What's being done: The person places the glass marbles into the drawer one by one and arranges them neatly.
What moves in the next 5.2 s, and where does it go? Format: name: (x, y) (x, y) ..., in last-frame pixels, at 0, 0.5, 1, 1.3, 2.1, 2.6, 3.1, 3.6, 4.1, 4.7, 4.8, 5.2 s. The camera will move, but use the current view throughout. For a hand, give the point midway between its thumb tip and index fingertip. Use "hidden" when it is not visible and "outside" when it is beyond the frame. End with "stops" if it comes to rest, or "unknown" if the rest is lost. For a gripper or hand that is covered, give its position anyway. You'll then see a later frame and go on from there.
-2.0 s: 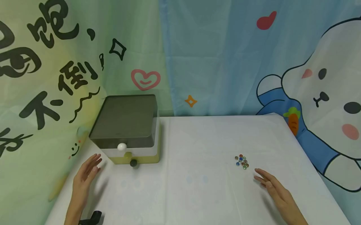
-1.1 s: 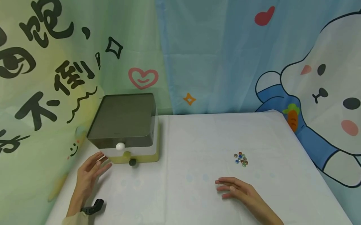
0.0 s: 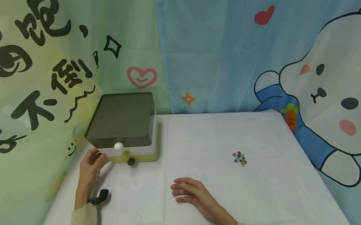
yellow-green drawer with dark knob: (132, 157) (132, 157) (132, 157) (132, 157) (132, 157) (132, 158) (132, 159) (130, 164) (128, 169) (127, 173) stops
right hand: (182, 181) (169, 175) (158, 168) (153, 164) (142, 161) (136, 161) (136, 162) (133, 172) (132, 183) (130, 192) (130, 194) (131, 196)

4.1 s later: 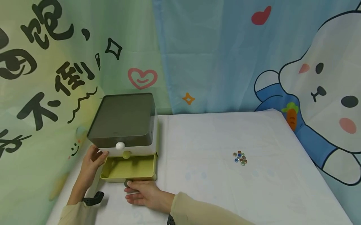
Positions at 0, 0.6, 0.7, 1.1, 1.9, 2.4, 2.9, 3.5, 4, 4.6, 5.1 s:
yellow-green drawer with dark knob: (130, 169) (128, 172) (129, 173) (128, 174) (128, 176) (127, 177) stops
left hand: (113, 146) (114, 145) (114, 145) (113, 145) (112, 144) (112, 144) (116, 154) (114, 159) (113, 162) stops
right hand: (133, 182) (131, 191) (131, 193) (132, 195) (131, 201) (131, 206) (132, 208) (138, 209) (149, 215) (166, 207) (185, 183)

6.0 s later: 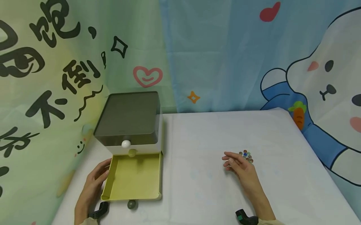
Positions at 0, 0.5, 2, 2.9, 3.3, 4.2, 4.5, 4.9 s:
yellow-green drawer with dark knob: (134, 177) (134, 177) (140, 173) (146, 171) stops
gray-topped drawer cabinet: (130, 121) (130, 122) (137, 119) (142, 117) stops
left hand: (118, 163) (118, 162) (125, 155) (130, 153) stops
right hand: (231, 155) (247, 152) (247, 153) (258, 152) (256, 156) (253, 160) (253, 160) (252, 157)

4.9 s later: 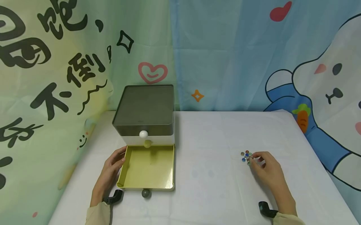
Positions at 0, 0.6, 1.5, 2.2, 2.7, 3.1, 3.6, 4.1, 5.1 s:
amber glass marble: (252, 157) (241, 159) (214, 158) (195, 161) (182, 164) (172, 168) (165, 168) (161, 166) (160, 166)
right hand: (254, 158) (244, 159) (217, 159) (198, 162) (186, 164) (176, 168) (169, 166) (166, 165) (167, 164)

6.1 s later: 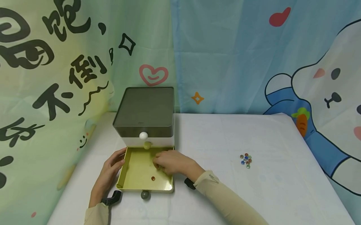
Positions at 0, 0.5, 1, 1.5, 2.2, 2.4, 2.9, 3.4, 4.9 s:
right hand: (166, 166) (169, 168) (177, 169) (201, 167) (236, 168) (243, 167) (256, 168) (260, 166) (252, 166)

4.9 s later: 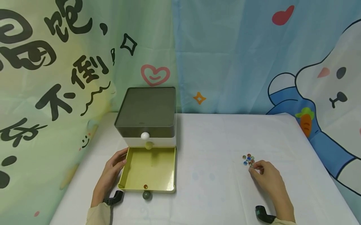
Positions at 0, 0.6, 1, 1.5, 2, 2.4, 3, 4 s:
greenish clear glass marble: (251, 166) (243, 163) (234, 159) (213, 159) (188, 162) (174, 164) (161, 163) (157, 162)
right hand: (254, 167) (245, 162) (237, 159) (216, 158) (192, 161) (179, 163) (166, 162) (161, 160)

